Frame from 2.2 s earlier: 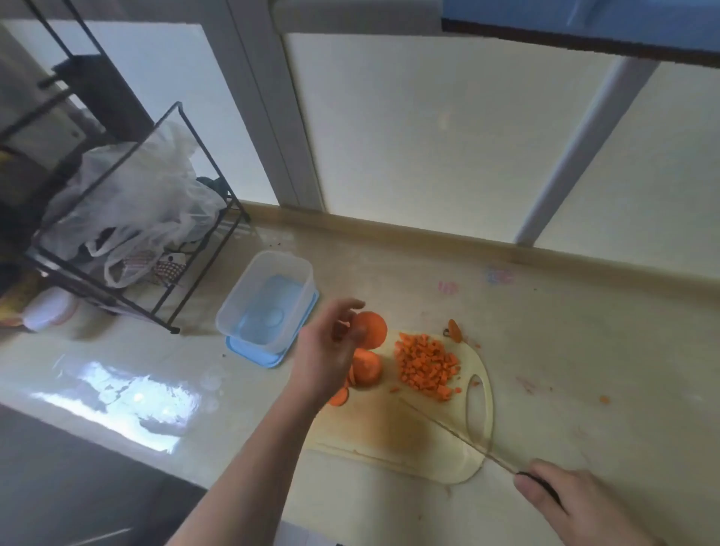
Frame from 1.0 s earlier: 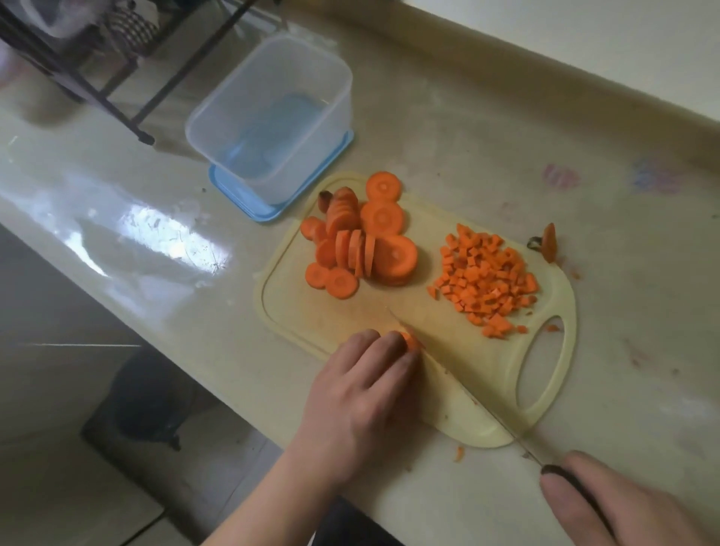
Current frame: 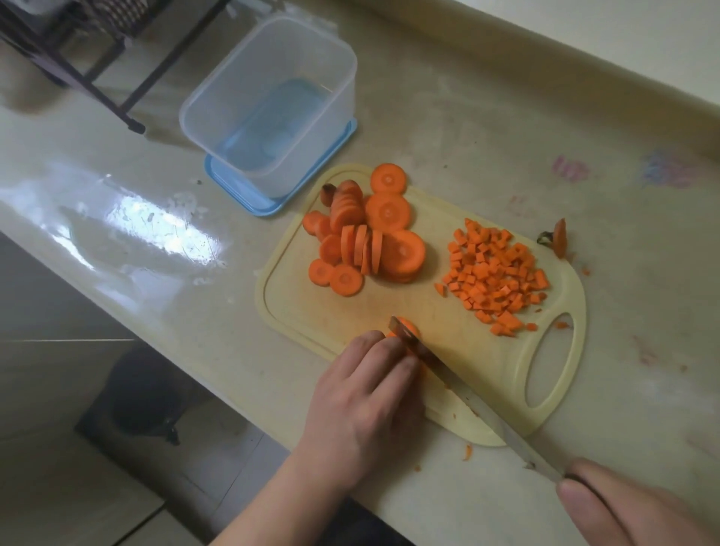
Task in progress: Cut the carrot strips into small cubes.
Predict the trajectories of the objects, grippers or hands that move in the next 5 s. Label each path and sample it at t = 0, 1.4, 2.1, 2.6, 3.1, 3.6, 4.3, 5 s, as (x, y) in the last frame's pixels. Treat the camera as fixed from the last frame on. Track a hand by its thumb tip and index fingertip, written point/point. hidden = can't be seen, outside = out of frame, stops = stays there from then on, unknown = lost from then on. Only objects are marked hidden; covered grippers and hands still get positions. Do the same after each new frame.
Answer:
cleaver with black handle: (495, 421) (462, 398) (439, 392) (459, 424) (453, 409) (543, 376) (539, 384) (539, 377)
carrot slices: (403, 333) (402, 336) (409, 342) (413, 350) (414, 350) (418, 348) (419, 342) (421, 341)
left hand: (409, 366)/(407, 359) (403, 375)/(401, 366) (402, 375)/(400, 368) (397, 381)/(394, 372) (396, 375)/(393, 370) (419, 373)/(414, 362) (437, 371)/(422, 360) (433, 364)/(418, 358)
right hand: (570, 475)/(568, 486) (557, 480)/(490, 436) (543, 462)/(491, 442) (572, 516)/(519, 483) (545, 492)/(485, 439) (676, 465)/(630, 477) (674, 491)/(600, 474) (650, 472)/(616, 495)

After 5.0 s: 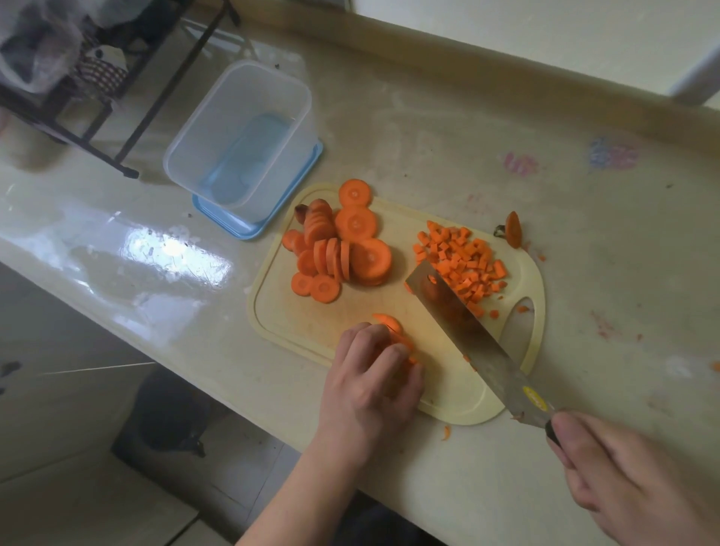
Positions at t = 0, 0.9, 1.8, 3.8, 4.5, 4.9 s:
cleaver with black handle: (491, 358) (492, 361) (511, 335) hidden (453, 368) (451, 363)
carrot slices: (397, 337) (399, 333) (406, 332) hidden (402, 347) (407, 349)
left hand: (410, 356)/(396, 352) (411, 350)/(398, 348) (449, 344)/(429, 341) unknown
right hand: (566, 427)/(568, 456) (566, 434)/(566, 454) (581, 417)/(557, 444) unknown

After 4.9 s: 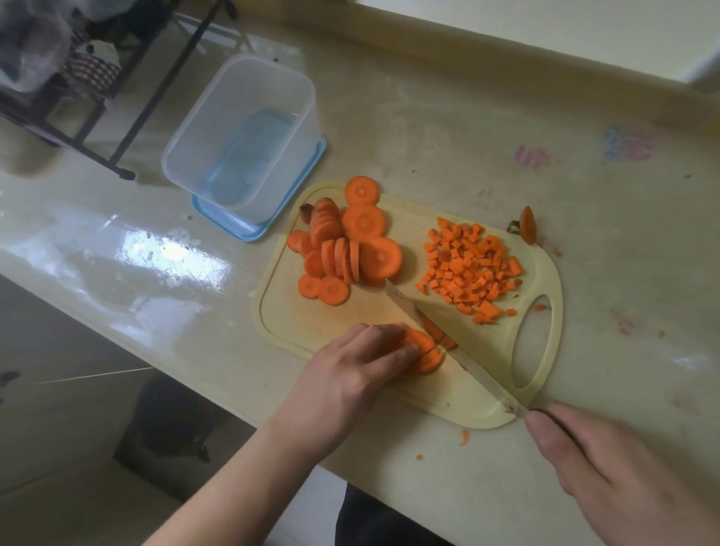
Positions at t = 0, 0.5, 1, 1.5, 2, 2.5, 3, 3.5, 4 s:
cleaver with black handle: (472, 367) (479, 352) (484, 358) (479, 362) (492, 380) (476, 354) (491, 395) (475, 357) (481, 403)
carrot slices: (421, 351) (432, 350) (435, 351) (433, 357) (434, 351) (433, 356) (428, 358) (432, 368) (431, 365)
left hand: (395, 360)/(407, 339) (429, 375)/(416, 348) (412, 370)/(416, 346) (416, 369)/(411, 347) (418, 378)/(434, 361) (421, 375)/(435, 358) (415, 380)/(428, 363) (419, 380)/(427, 366) (412, 379)/(422, 367)
right hand: (563, 433)/(532, 426) (558, 395)/(556, 412) (558, 397)/(575, 414) (554, 399)/(572, 418) (584, 425)/(585, 434) (560, 390)/(555, 416) (566, 436)/(566, 452) (557, 396)/(558, 424) (566, 460)/(554, 461)

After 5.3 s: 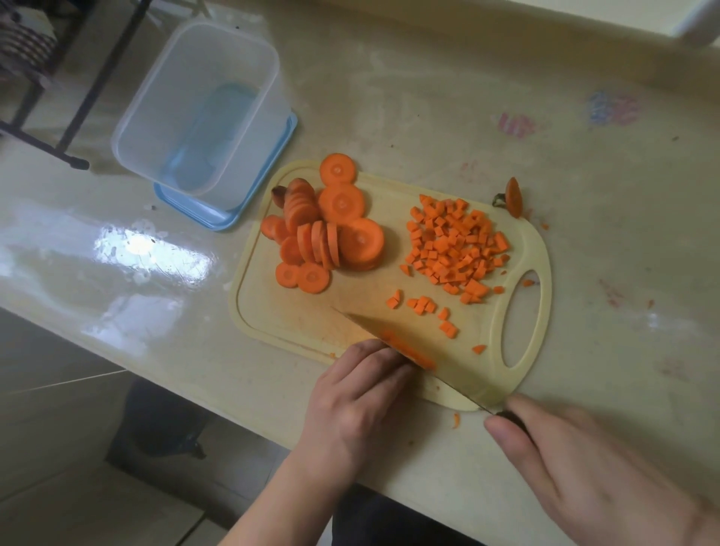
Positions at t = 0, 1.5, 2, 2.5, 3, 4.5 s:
cleaver with black handle: (433, 373) (453, 360) (496, 324) (532, 325) (521, 347) (462, 411)
carrot slices: (409, 352) (440, 322) (462, 296) hidden hidden hidden
left hand: (396, 379)/(406, 360) (392, 375)/(401, 360) (418, 324)/(429, 318) (345, 324)/(369, 324) (467, 255)/(449, 262) (328, 362)/(306, 337)
right hand: (532, 444)/(510, 428) (536, 400)/(522, 411) (617, 386)/(588, 392) (698, 452)/(586, 347) (670, 508)/(554, 341) (517, 438)/(538, 482)

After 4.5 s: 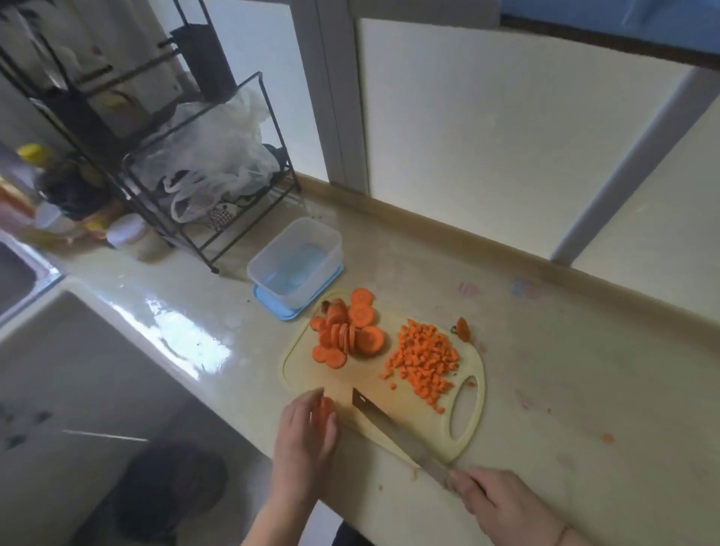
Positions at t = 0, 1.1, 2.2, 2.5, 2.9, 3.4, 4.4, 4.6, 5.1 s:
cleaver with black handle: (412, 446) (416, 421) (413, 423) (408, 415) (411, 432) (408, 426) (410, 438) (401, 431) (400, 427)
carrot slices: (325, 408) (381, 394) (376, 387) stops
left hand: (334, 412)/(323, 394) (377, 417)/(386, 402) (379, 411)/(383, 405) (378, 410)/(380, 406) (377, 413)/(379, 408) (376, 417)/(375, 411) (362, 424)/(369, 414) (363, 419)/(369, 413) (361, 412)/(366, 413)
right hand: (442, 466)/(454, 502) (467, 453)/(454, 464) (448, 448)/(452, 475) (448, 435)/(444, 464) (460, 466)/(456, 486) (450, 457)/(451, 466) (461, 470)/(461, 488) (444, 457)/(447, 486) (442, 451)/(451, 479)

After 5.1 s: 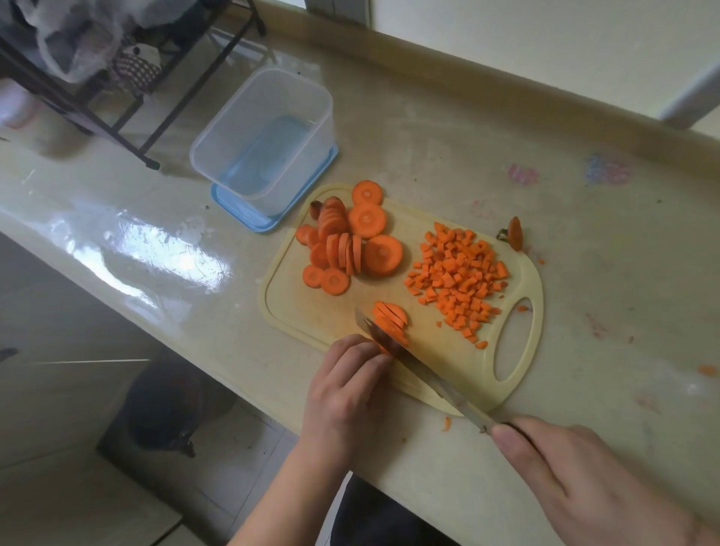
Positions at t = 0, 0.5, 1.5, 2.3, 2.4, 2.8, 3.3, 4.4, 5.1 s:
cleaver with black handle: (436, 383) (420, 376) (433, 356) (466, 361) (469, 361) (472, 360) (469, 361) (487, 352) (523, 336)
carrot slices: (389, 325) (389, 328) (390, 333) (389, 325) (389, 324) (389, 324) (389, 321) (392, 315) (406, 328)
left hand: (375, 354)/(380, 352) (375, 361)/(381, 352) (379, 353)/(374, 353) (411, 348)/(380, 324) (408, 347)/(382, 322) (406, 343)/(382, 322) (406, 335)/(387, 327) (393, 340)/(379, 289) (420, 337)/(413, 299)
right hand: (518, 436)/(508, 446) (483, 422)/(481, 439) (518, 415)/(499, 428) (546, 419)/(531, 447) (548, 422)/(533, 445) (549, 417)/(533, 442) (549, 423)/(533, 444) (572, 428)/(562, 451) (588, 428)/(581, 476)

